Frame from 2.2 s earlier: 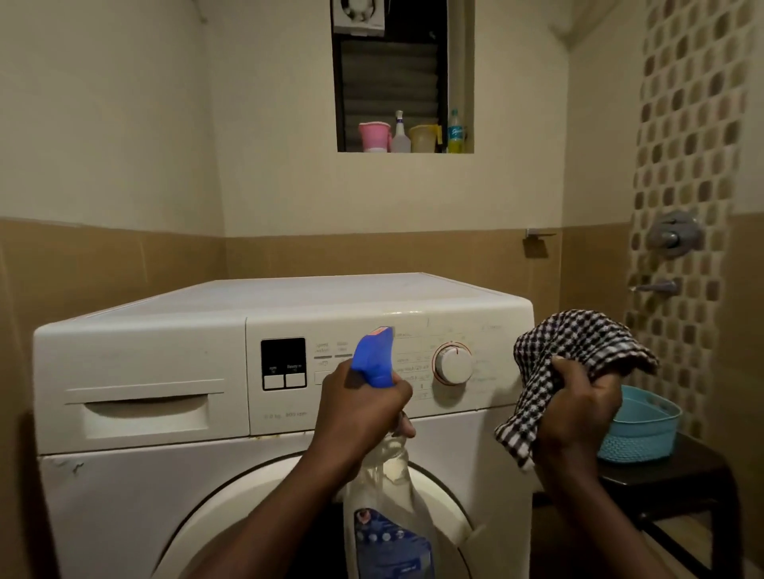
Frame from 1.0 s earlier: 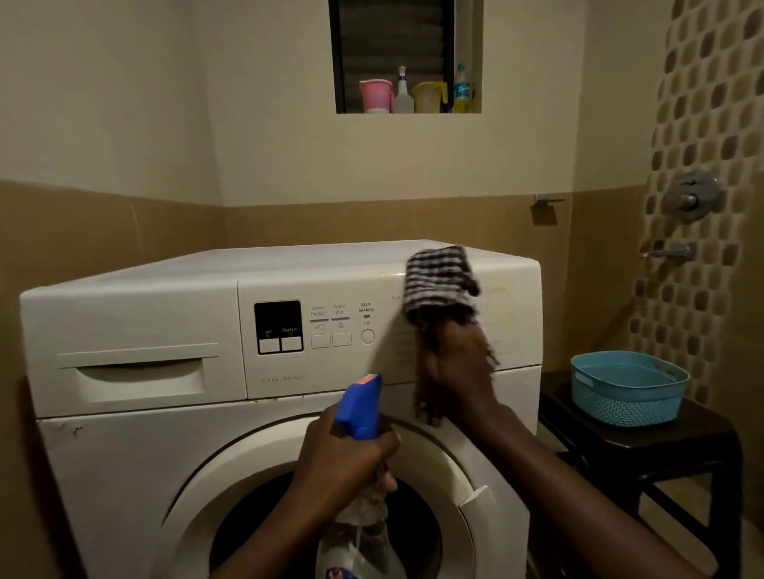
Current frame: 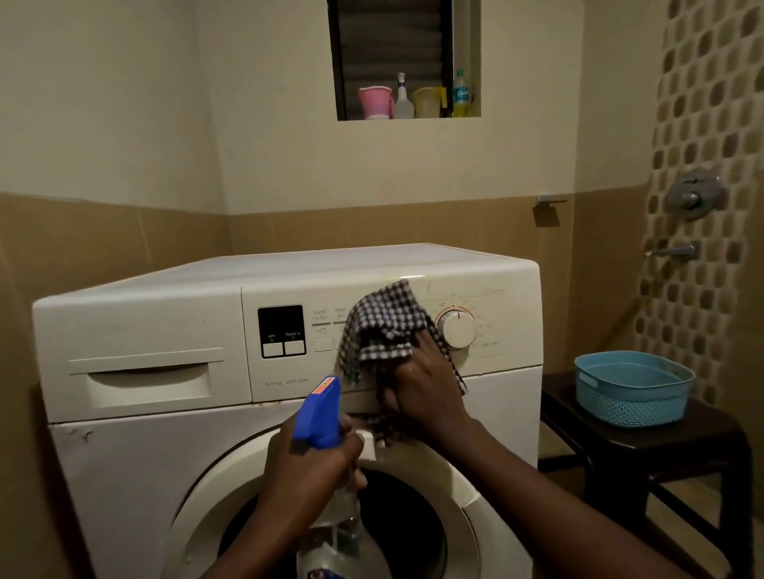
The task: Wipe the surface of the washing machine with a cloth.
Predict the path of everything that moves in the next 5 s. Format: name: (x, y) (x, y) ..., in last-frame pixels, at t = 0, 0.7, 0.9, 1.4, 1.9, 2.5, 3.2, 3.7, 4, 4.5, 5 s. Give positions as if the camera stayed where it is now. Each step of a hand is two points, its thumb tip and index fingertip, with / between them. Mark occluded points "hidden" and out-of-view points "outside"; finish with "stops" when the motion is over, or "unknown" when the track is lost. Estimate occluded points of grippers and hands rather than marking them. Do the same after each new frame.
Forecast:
clear spray bottle with blue trigger head: (333, 523) (317, 520) (309, 519) (334, 508) (395, 467) (471, 456) (466, 491) (415, 488) (413, 495) (407, 489) (387, 496)
black and white checkered cloth: (388, 331) (393, 311) (349, 324) (416, 351) (593, 326) (627, 321) (598, 321) (533, 299) (512, 353) (514, 300) (526, 290)
left hand: (357, 440)/(349, 426) (343, 435)/(334, 424) (339, 434)/(326, 423) (358, 426)/(349, 415) (419, 389)/(413, 382) (510, 374)/(501, 372) (512, 414)/(496, 414) (459, 408)/(441, 402) (451, 417)/(432, 412) (446, 416)/(431, 410) (427, 425)/(410, 415)
right hand: (386, 378)/(380, 360) (375, 360)/(372, 322) (349, 359)/(339, 330) (418, 399)/(406, 376) (583, 321)/(582, 310) (619, 323)/(610, 324) (577, 326)/(568, 342) (510, 322)/(505, 322) (481, 400)/(487, 388) (494, 337)/(489, 337) (517, 315)/(512, 325)

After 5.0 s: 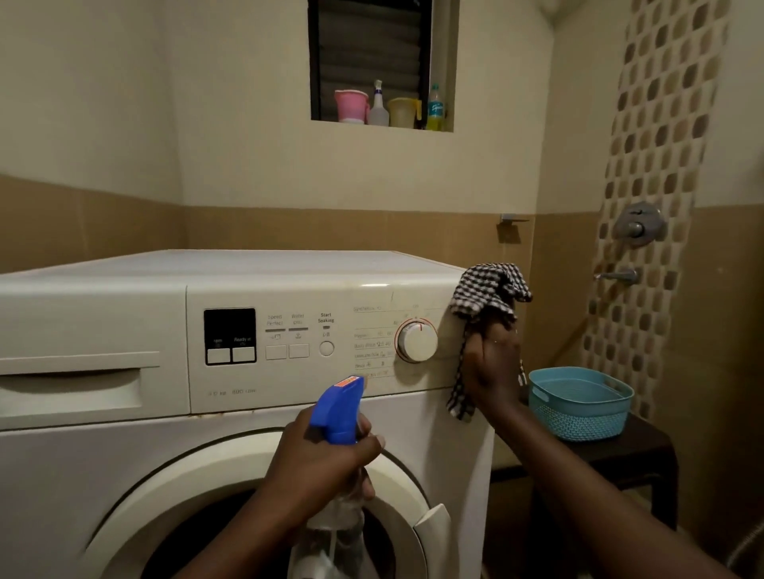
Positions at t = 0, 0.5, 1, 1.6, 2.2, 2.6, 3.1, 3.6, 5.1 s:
clear spray bottle with blue trigger head: (333, 519) (338, 523) (312, 533) (295, 532) (360, 510) (381, 500) (359, 488) (341, 496) (300, 520)
black and white checkered cloth: (487, 306) (467, 299) (443, 390) (360, 349) (522, 380) (531, 343) (518, 330) (420, 313) (401, 383)
left hand: (381, 442)/(364, 431) (384, 442)/(367, 431) (363, 447)/(349, 436) (345, 439)/(332, 429) (407, 424)/(391, 416) (433, 409)/(408, 403) (414, 401)/(390, 394) (394, 405)/(371, 398) (356, 433)/(333, 425)
right hand: (478, 330)/(472, 340) (461, 339)/(446, 326) (409, 430)/(411, 422) (345, 403)/(337, 376) (522, 394)/(516, 383) (538, 368)/(533, 360) (527, 347)/(523, 348) (420, 335)/(409, 321) (371, 427)/(373, 379)

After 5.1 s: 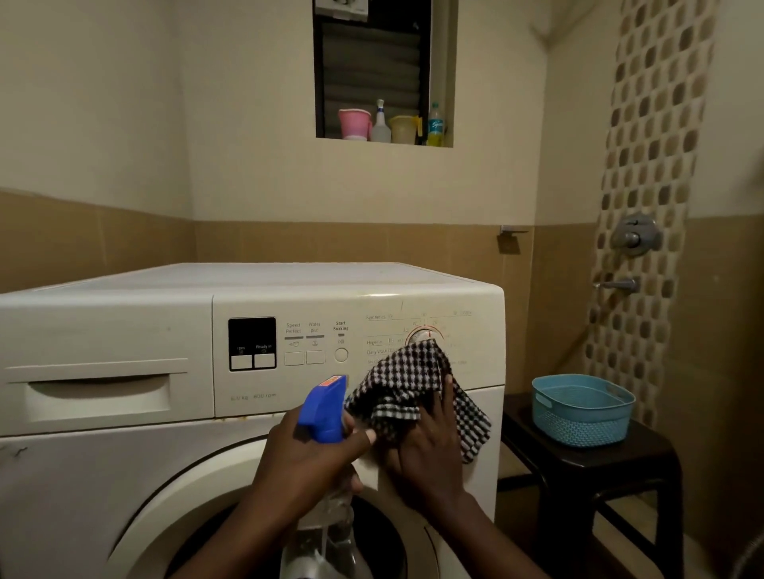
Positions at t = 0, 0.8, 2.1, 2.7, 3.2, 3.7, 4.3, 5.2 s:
clear spray bottle with blue trigger head: (322, 516) (317, 529) (316, 536) (327, 519) (336, 519) (340, 526) (504, 508) (726, 128)
black and white checkered cloth: (412, 388) (444, 384) (464, 368) (424, 357) (439, 358) (394, 362) (564, 405) outside
left hand: (373, 433)/(351, 426) (365, 446)/(346, 440) (367, 448)/(347, 438) (374, 435)/(355, 428) (384, 437)/(363, 429) (387, 440)/(368, 428) (533, 429)/(520, 420) (729, 75)/(708, 73)
right hand: (384, 430)/(385, 384) (419, 378)/(447, 361) (458, 385)/(458, 365) (400, 393)/(404, 351) (447, 361)/(460, 340) (384, 404)/(382, 357) (577, 371)/(561, 359) outside

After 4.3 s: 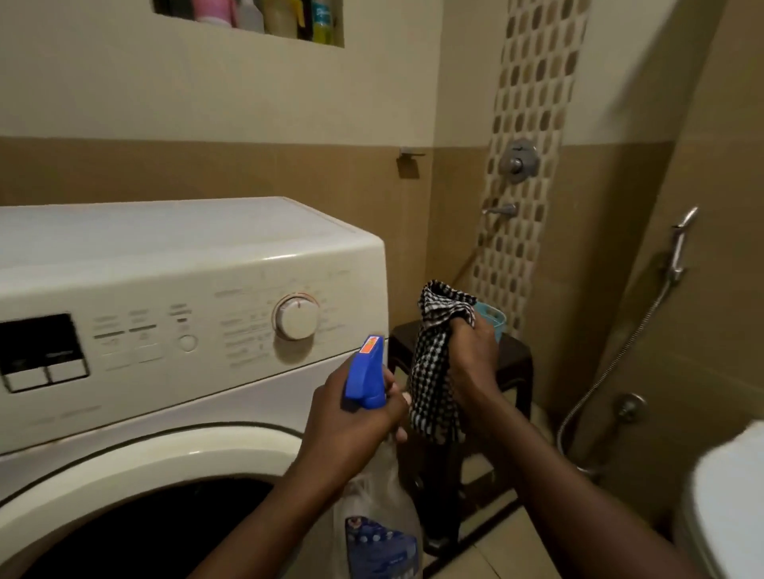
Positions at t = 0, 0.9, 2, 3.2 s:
clear spray bottle with blue trigger head: (374, 478) (593, 74) (486, 203) (467, 281)
black and white checkered cloth: (439, 352) outside (541, 204) (484, 280)
left hand: (403, 394)/(392, 387) outside (494, 190)/(487, 179) (484, 281)/(465, 266)
right hand: (452, 320)/(439, 308) outside (532, 191)/(545, 186) (497, 268)/(493, 275)

